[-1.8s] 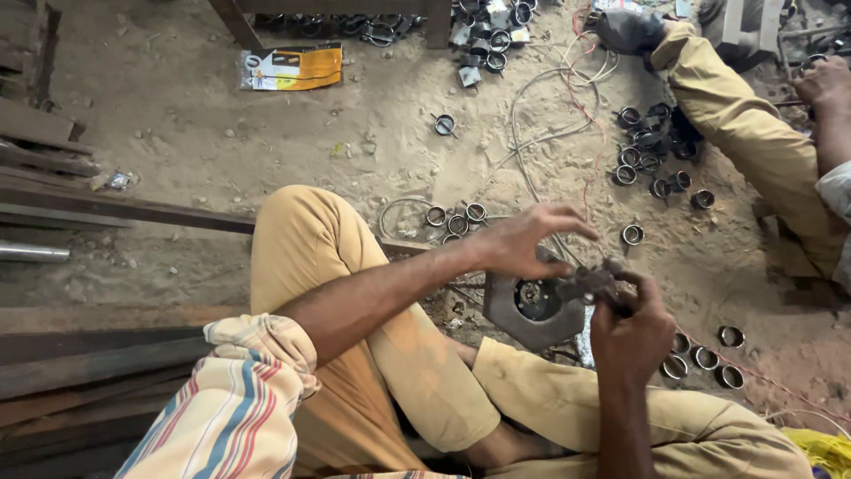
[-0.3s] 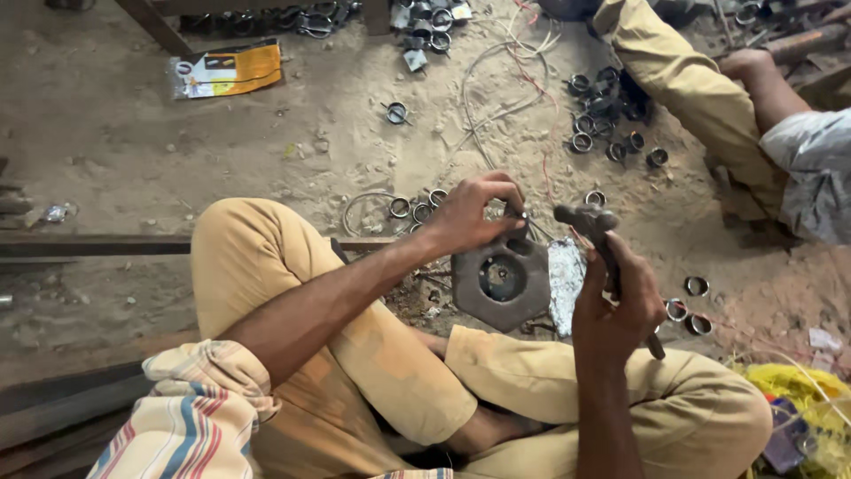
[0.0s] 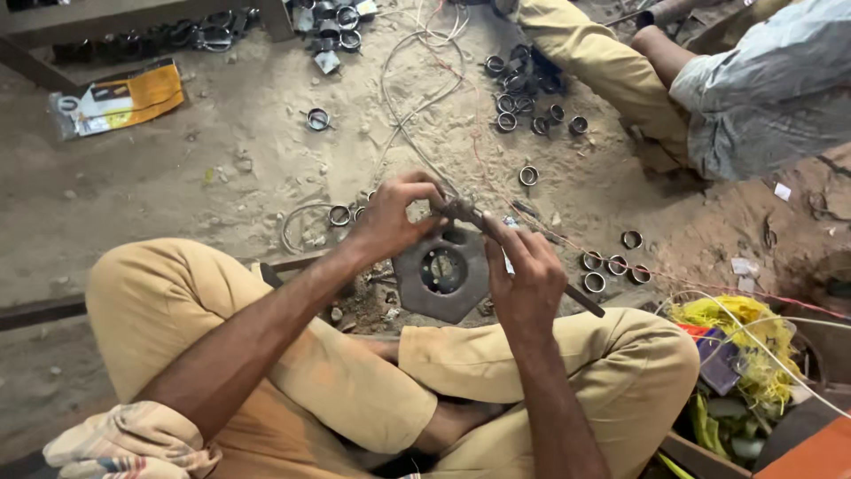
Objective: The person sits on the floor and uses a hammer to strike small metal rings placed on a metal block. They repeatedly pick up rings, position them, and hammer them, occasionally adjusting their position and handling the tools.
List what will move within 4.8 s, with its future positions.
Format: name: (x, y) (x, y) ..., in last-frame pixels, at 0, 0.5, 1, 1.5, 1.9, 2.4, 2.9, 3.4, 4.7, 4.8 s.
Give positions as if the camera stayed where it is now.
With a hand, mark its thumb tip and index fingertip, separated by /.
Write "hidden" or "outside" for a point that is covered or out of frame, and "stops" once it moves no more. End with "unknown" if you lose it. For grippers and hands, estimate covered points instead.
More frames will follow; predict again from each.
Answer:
ball-peen hammer with metal handle: (512, 247) (517, 246) (514, 252) (515, 248) (517, 246) (521, 247) (511, 240) (508, 247) (483, 258) (482, 263)
small metal ring with pin: (439, 209) (440, 215) (443, 217) (445, 214) (443, 210) (433, 208) (414, 199) (404, 217) stops
left hand: (445, 224)/(440, 212) (445, 223)/(443, 212) (446, 228)/(444, 215) (449, 226)/(445, 211) (450, 225)/(446, 201) (439, 220)/(433, 191) (425, 205)/(427, 190) (408, 238)/(414, 201) (394, 238)/(412, 214) (392, 236)/(413, 216)
right hand: (490, 239)/(493, 214) (498, 237)/(507, 212) (487, 240)/(493, 217) (489, 235)/(495, 213) (493, 235)/(499, 213) (496, 233)/(504, 211) (488, 229)/(494, 215) (477, 235)/(477, 217) (462, 245)/(464, 236) (458, 252)/(457, 238)

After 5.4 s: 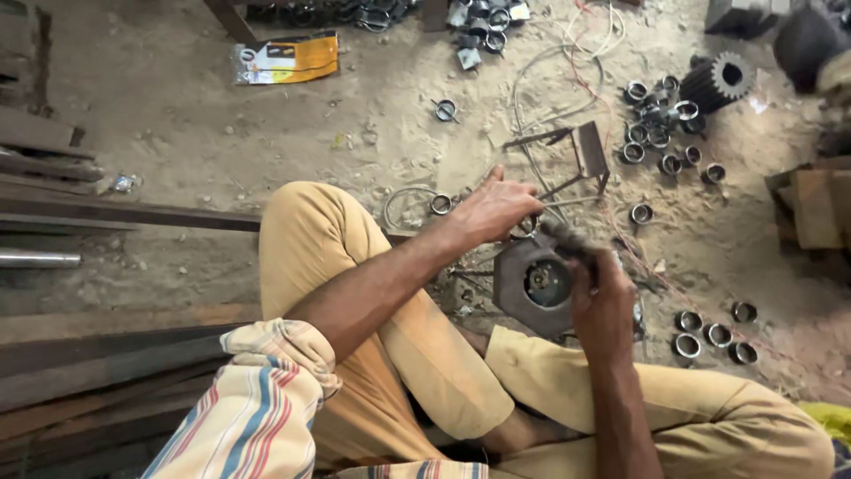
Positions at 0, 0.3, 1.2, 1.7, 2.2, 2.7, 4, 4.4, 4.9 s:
ball-peen hammer with metal handle: (592, 273) (590, 269) (600, 270) (593, 272) (589, 276) (597, 291) (605, 278) (599, 269) (584, 286)
left hand: (510, 225)/(529, 216) (519, 214)/(527, 217) (496, 234)/(530, 213) (500, 241)/(530, 216) (523, 215)/(534, 217) stops
right hand: (577, 262)/(581, 253) (578, 263)/(580, 251) (583, 257)/(585, 236) (577, 263)/(579, 241) (577, 265)/(580, 246) (574, 272)/(574, 251) (579, 262)/(581, 254) (580, 261)/(583, 249) (570, 268)/(567, 256)

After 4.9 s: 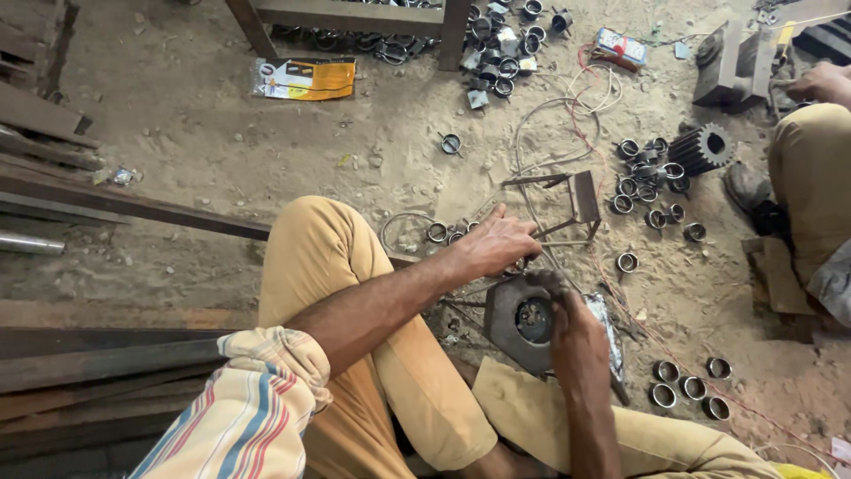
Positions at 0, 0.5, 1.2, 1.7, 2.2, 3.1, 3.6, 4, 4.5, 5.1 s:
ball-peen hammer with metal handle: (577, 323) (597, 323) (578, 325) (596, 316) (604, 306) (574, 249) (676, 281) (679, 276) (673, 225) (673, 196)
small metal ring with pin: (513, 265) (515, 266) (514, 261) (484, 252) (480, 254) hidden hidden hidden hidden hidden
left hand: (519, 249)/(532, 253) (520, 251)/(532, 255) (499, 269)/(535, 252) (474, 263)/(508, 234) (472, 254)/(492, 229) (545, 237)/(561, 229) (590, 304)/(603, 259) (613, 330)/(619, 284) (617, 340)/(625, 293) (622, 351)/(626, 317)
right hand: (565, 304)/(563, 292) (572, 300)/(576, 289) (562, 304)/(563, 288) (578, 298)/(583, 282) (582, 292)/(592, 273) (656, 291)/(646, 260) (682, 305)/(670, 304) (682, 287)/(679, 280) (682, 234)/(675, 233) (675, 209)/(671, 207)

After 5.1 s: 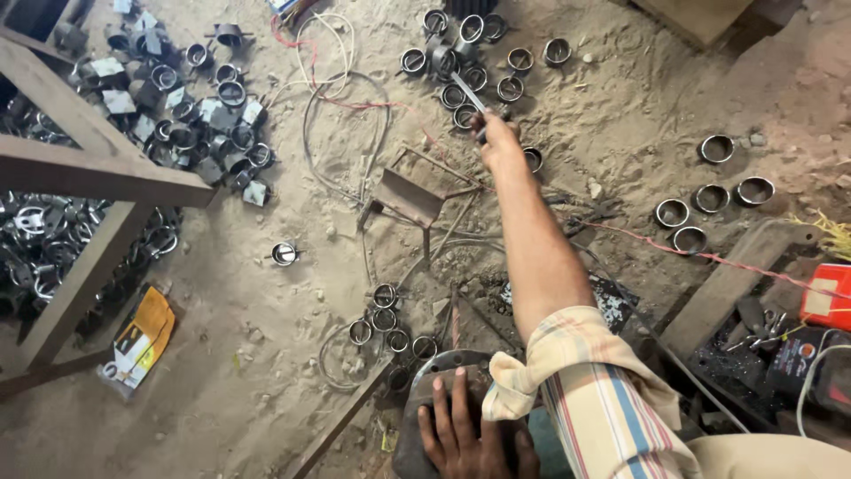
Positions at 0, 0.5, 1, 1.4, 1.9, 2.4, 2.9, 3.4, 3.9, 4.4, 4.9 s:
ball-peen hammer with metal handle: (471, 97) (471, 94) (446, 99) (437, 81) (425, 130) (405, 171) outside outside outside outside outside
metal ring with plate and pin: (443, 60) (443, 60) (401, 55) (393, 36) (396, 107) (379, 152) outside outside outside outside outside
left hand: (520, 427)/(491, 385) (517, 425)/(486, 387) (498, 424)/(468, 386) (518, 429)/(485, 382) (498, 440)/(479, 396) (496, 451)/(469, 402) outside/(451, 469) outside outside outside outside
right hand: (486, 104)/(482, 107) (492, 103)/(485, 105) (496, 128)/(478, 127) (492, 113)/(471, 124) (486, 153)/(469, 163) (481, 189)/(462, 208) outside outside outside outside outside

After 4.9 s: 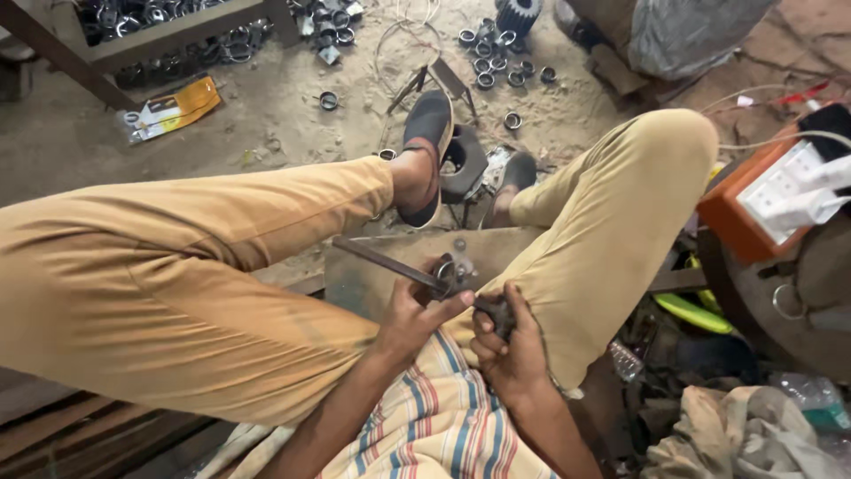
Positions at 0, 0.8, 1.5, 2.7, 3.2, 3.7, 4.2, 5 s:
ball-peen hammer with metal handle: (423, 278) (454, 276) (524, 106) (469, 128) (475, 101) (480, 129) (483, 117) (473, 138)
metal ring with plate and pin: (449, 274) (432, 257) (351, 134) (365, 116) (360, 116) (369, 117) (362, 121) (343, 112)
left hand: (471, 299)/(463, 275) (442, 267)/(446, 254) (367, 154)/(348, 113) (372, 136)/(358, 91) (367, 140)/(356, 94) (372, 141)/(362, 95) (370, 136)/(352, 93) (359, 125)/(336, 89)
right hand: (516, 287)/(496, 298) (520, 284)/(502, 295) (541, 96)/(558, 110) (462, 144)/(461, 137) (474, 117)/(470, 106) (488, 127)/(487, 122) (487, 115)/(480, 110) (453, 135)/(464, 140)

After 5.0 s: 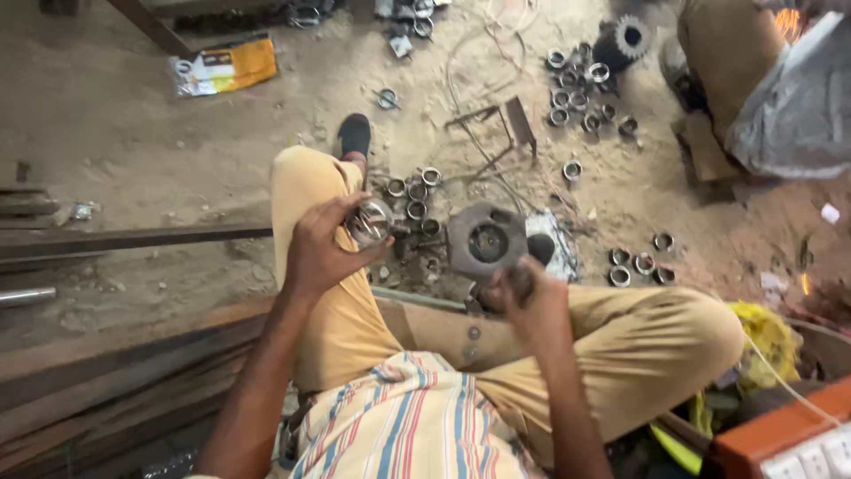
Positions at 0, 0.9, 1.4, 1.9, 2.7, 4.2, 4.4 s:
ball-peen hammer with metal handle: (512, 277) (508, 282) (485, 252) (531, 268) (498, 240) (497, 260) (481, 267)
metal ring with plate and pin: (370, 222) (276, 219) (273, 223) (280, 220) (289, 220) (260, 218) (261, 217)
left hand: (385, 239)/(366, 193) (308, 225)/(278, 193) (302, 228)/(272, 196) (308, 233)/(277, 199) (316, 230)/(286, 197) (288, 225)/(260, 196) (289, 225)/(263, 197)
right hand: (489, 267)/(501, 272) (495, 276)/(503, 278) (505, 248)/(519, 252) (532, 273)/(548, 263) (476, 276)/(486, 242) (507, 270)/(508, 260) (516, 277)/(516, 270)

